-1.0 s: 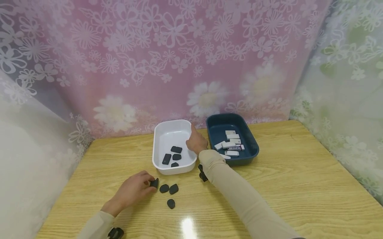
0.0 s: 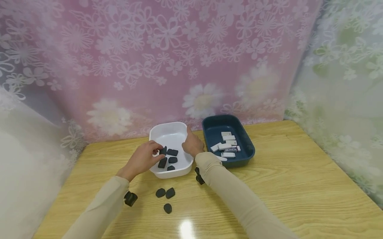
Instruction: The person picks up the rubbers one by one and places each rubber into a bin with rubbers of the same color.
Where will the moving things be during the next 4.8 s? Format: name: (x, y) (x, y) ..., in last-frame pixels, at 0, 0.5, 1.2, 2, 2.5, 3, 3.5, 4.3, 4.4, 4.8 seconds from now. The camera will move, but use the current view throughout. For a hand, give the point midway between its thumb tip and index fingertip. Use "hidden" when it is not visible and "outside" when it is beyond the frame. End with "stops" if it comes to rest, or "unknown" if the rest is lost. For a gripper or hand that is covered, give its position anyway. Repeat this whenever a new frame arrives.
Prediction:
black oval rubber: (160, 193) (160, 193) (160, 193) (160, 193) (160, 191) (160, 191) (162, 190) (164, 151) (167, 151) (177, 158)
left hand: (168, 153) (169, 147) (168, 150) (164, 173) (168, 186) (167, 192) (169, 190) (173, 152) (176, 152) (185, 160)

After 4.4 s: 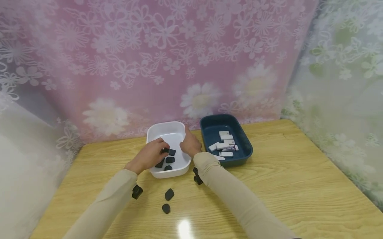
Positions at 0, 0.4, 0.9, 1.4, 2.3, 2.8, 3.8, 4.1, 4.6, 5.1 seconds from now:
black oval rubber: (165, 151) (175, 158) (177, 165) stops
black rounded rectangular rubber: (169, 195) (169, 195) (169, 195) (169, 195) (171, 192) (170, 192) (167, 183) (165, 167) (163, 152) (166, 150)
left hand: (174, 152) (183, 160) (183, 163) (170, 159) (177, 192) (176, 194) (174, 182) (173, 166) (171, 152) (173, 151)

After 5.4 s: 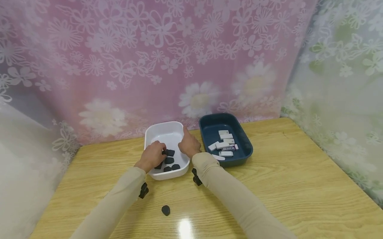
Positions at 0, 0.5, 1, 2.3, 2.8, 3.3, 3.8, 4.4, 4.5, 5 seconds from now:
black small round rubber: (166, 210) (166, 210) (166, 210) (166, 211) (164, 186) (160, 158) (162, 155) hidden hidden hidden
left hand: (170, 153) (169, 153) (170, 170) (174, 211) (172, 187) (168, 160) (169, 157) (172, 162) stops

